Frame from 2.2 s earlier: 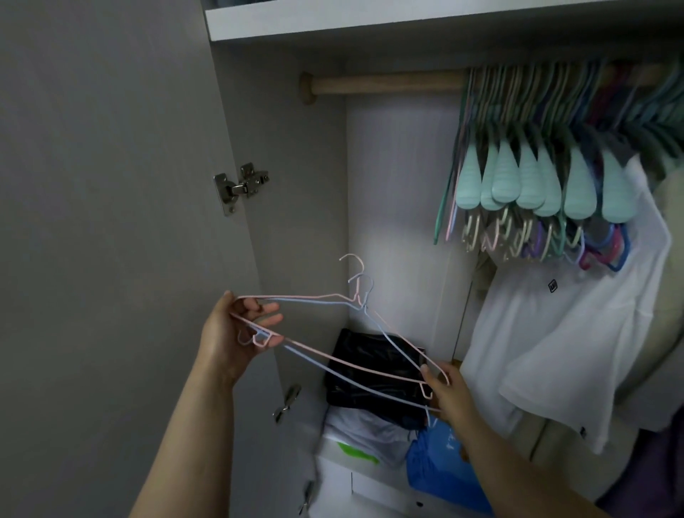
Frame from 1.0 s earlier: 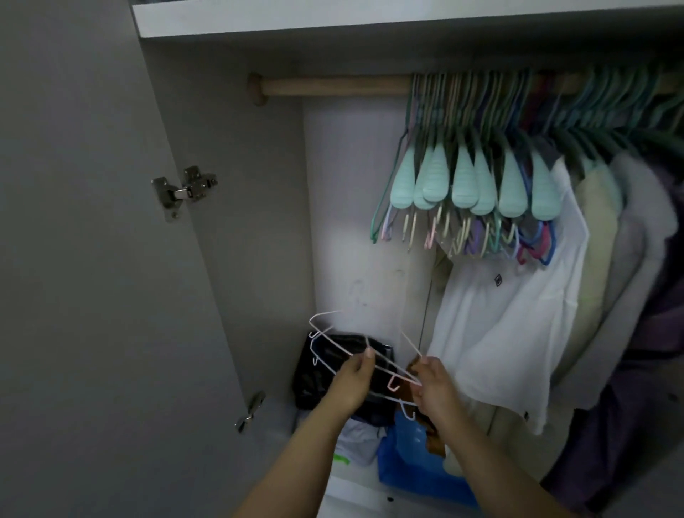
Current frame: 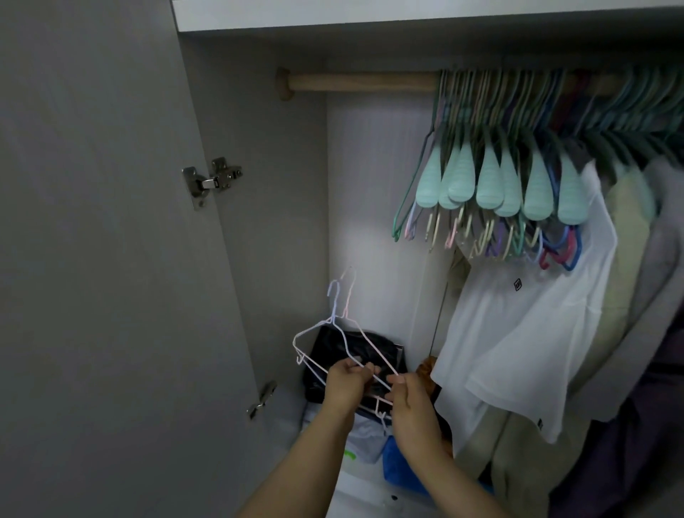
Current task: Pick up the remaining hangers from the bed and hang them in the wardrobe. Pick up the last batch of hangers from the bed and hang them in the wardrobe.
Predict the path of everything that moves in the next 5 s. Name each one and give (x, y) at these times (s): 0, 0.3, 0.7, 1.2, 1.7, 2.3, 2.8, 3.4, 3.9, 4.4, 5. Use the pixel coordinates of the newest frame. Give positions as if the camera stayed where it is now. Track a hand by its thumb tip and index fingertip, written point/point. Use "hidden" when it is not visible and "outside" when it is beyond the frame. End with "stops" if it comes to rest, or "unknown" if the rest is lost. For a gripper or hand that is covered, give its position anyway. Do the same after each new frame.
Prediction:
pink wire hanger: (351, 350) (353, 356) (353, 353) (338, 372) (375, 381) (344, 228) (381, 155) (424, 168) (425, 170) (438, 179) hidden
pale blue wire hanger: (340, 361) (339, 362) (333, 352) (314, 376) (303, 361) (288, 342) (284, 253) (344, 156) (377, 152) (427, 166) hidden
left hand: (372, 368)/(372, 369) (369, 366)/(372, 369) (362, 366)/(369, 359) (328, 348)/(334, 346) unknown
right hand: (398, 379)/(386, 387) (410, 382)/(398, 391) (415, 394)/(402, 400) (387, 380)/(373, 385) (414, 399)/(411, 400) (385, 290)/(369, 284) (379, 198)/(371, 189) (410, 217)/(404, 203) (433, 212)/(422, 201) (431, 245)/(429, 225) outside

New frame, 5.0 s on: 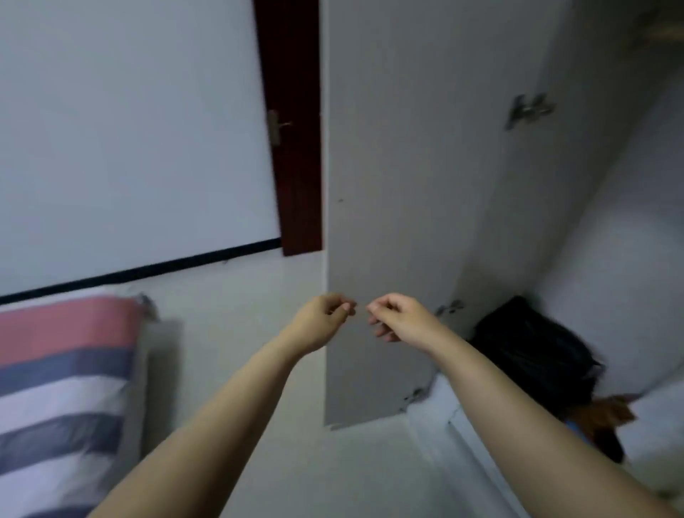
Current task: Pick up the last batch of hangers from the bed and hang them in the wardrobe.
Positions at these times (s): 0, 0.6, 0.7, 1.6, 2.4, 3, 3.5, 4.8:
left hand: (347, 305)/(355, 307) outside outside outside outside outside outside outside
right hand: (371, 304)/(371, 310) outside outside outside outside outside outside outside

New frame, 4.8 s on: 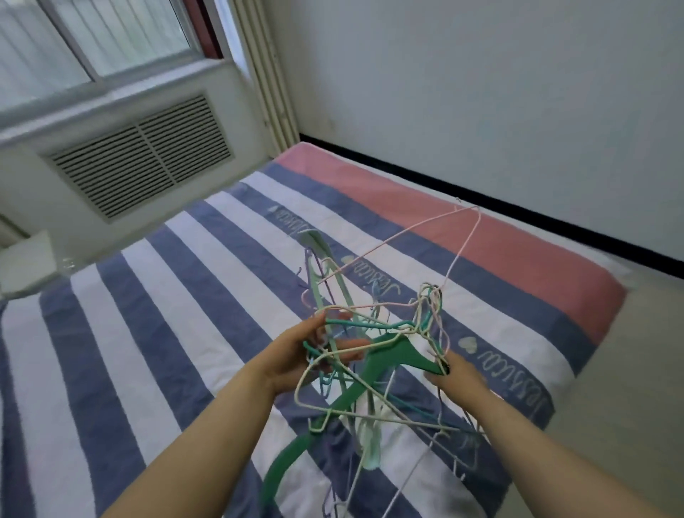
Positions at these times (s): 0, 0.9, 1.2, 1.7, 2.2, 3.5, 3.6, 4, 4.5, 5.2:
bunch of assorted hangers: (347, 358) (353, 342) (345, 347) (344, 344) (359, 331) (330, 410) (318, 406) (299, 397) (326, 374) (346, 371)
cream wire hanger: (369, 385) (369, 401) (361, 395) (360, 385) (396, 390) (490, 462) (496, 473) (500, 378) (449, 350) (471, 383)
pink wire hanger: (406, 262) (380, 221) (349, 239) (334, 224) (386, 215) (416, 352) (406, 360) (408, 336) stops
white wire hanger: hidden hidden hidden hidden hidden (450, 465) (451, 461) (440, 448) stops
dark green plastic hanger: (387, 356) (392, 351) (386, 343) (366, 327) (371, 328) (345, 391) (327, 383) (306, 371) (339, 355) (364, 367)
left hand: (336, 321)/(355, 322) (298, 336)/(351, 333) (342, 382)/(362, 329) (355, 344)/(355, 326) (388, 337)/(373, 320) (338, 408)/(332, 382) (323, 402)/(316, 375) (306, 393)/(300, 380) (342, 371)/(338, 362) (368, 363)/(363, 357)
right hand: (425, 370)/(429, 360) (429, 341)/(450, 306) (436, 337)/(440, 308) (398, 316)/(399, 287) (385, 328)/(362, 308) (448, 394)/(438, 386) (448, 394)/(433, 378) (477, 367)/(471, 358) (432, 362)/(419, 347) (449, 398)/(444, 388)

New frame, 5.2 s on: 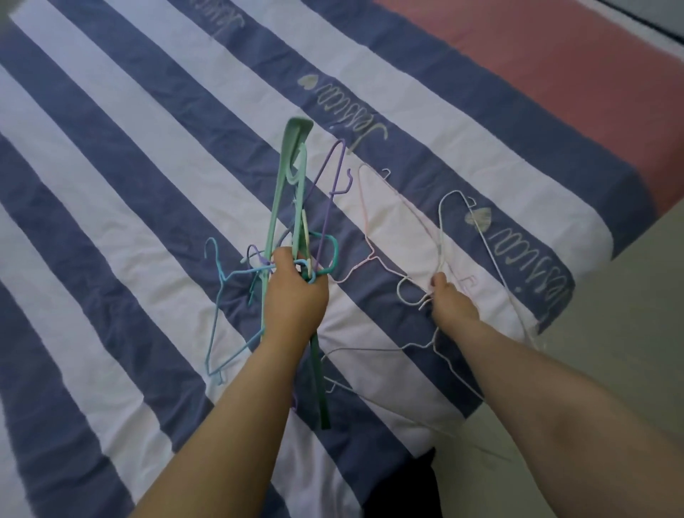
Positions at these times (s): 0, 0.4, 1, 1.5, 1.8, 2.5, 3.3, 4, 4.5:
bunch of assorted hangers: (286, 272) (268, 299) (411, 450) hidden hidden hidden hidden hidden hidden
cream wire hanger: (476, 278) (466, 349) (551, 501) hidden hidden hidden hidden hidden hidden
pink wire hanger: (401, 235) (433, 245) (497, 430) hidden hidden hidden hidden hidden hidden
white wire hanger: (417, 379) (405, 365) hidden hidden hidden hidden hidden hidden hidden
dark green plastic hanger: (305, 278) (290, 328) (415, 390) hidden hidden hidden hidden hidden hidden
left hand: (316, 267)/(306, 257) (295, 296)/(285, 286) (418, 418)/(434, 424) unknown
right hand: (440, 297)/(435, 282) (417, 296)/(425, 300) (434, 451)/(436, 459) unknown

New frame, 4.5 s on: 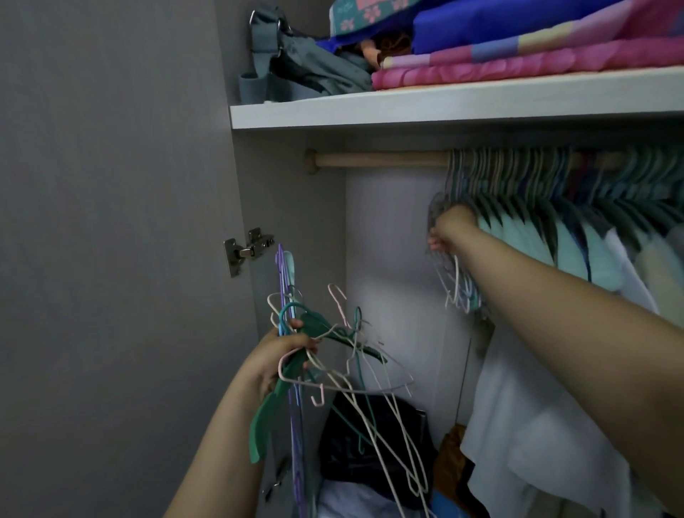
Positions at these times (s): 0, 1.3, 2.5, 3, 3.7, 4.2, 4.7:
bunch of assorted hangers: (296, 368) (316, 377) (316, 364) (295, 377) (306, 394) (310, 394) (301, 385)
cream wire hanger: (447, 251) (421, 252) hidden hidden hidden hidden hidden
pink wire hanger: (344, 363) (355, 328) (375, 214) (436, 234) (423, 253) stops
cream wire hanger: (363, 411) hidden (368, 381) (347, 391) (351, 385) (359, 382) (399, 405)
dark green plastic hanger: (313, 325) (319, 330) (327, 325) (310, 332) (321, 346) (329, 352) (319, 346)
left hand: (318, 344)/(305, 326) (330, 354)/(323, 340) (336, 351)/(327, 336) (316, 361)/(303, 346) (325, 371)/(320, 360) (337, 377)/(332, 357) (316, 369)/(315, 352)
right hand: (441, 226)/(428, 232) (366, 358)/(351, 345) (389, 231)/(372, 228) (429, 275)/(421, 255) (396, 451)/(417, 403) (405, 442)/(429, 403) (449, 459)/(461, 428)

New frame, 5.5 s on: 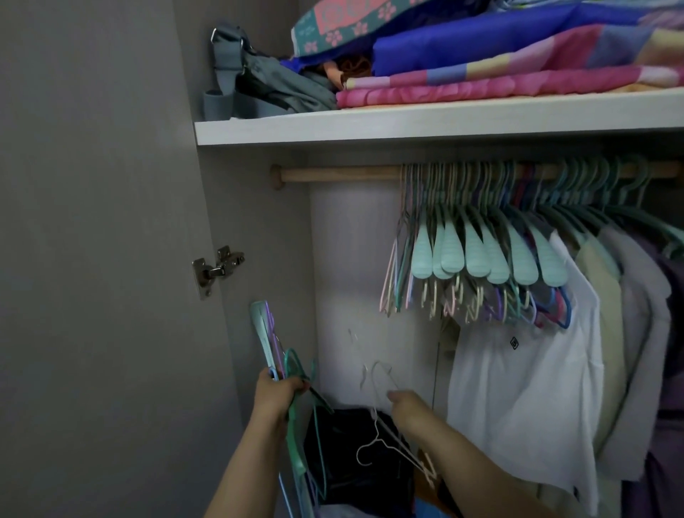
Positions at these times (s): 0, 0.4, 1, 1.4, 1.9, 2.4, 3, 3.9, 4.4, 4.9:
bunch of assorted hangers: (289, 406) (287, 377) (275, 378) (283, 407) (291, 431) (274, 435) (281, 437) (280, 407) (274, 394) (280, 431)
cream wire hanger: (390, 411) (331, 281) (396, 249) (390, 263) (390, 263) (390, 263) (390, 263) (390, 263) hidden hidden
dark green plastic hanger: (293, 374) (291, 331) (290, 334) (298, 363) (316, 379) (330, 412) (400, 417) (340, 226) (356, 213) (389, 214)
left hand: (309, 382)/(293, 377) (309, 348)/(300, 343) (290, 353)/(286, 349) (301, 376)/(303, 375) (304, 393)/(306, 394) (280, 377)/(273, 393) (287, 386)/(281, 403) (286, 348)/(278, 366) (264, 316)/(264, 346) (247, 350)/(263, 380)
right hand: (391, 399)/(386, 407) (351, 277)/(349, 251) (394, 248)/(386, 244) (364, 336)/(392, 315) (354, 408)/(379, 374) (396, 420)/(404, 445) (428, 448)/(436, 463) (343, 292)/(353, 266) (359, 259)/(367, 230) (355, 374)/(366, 368)

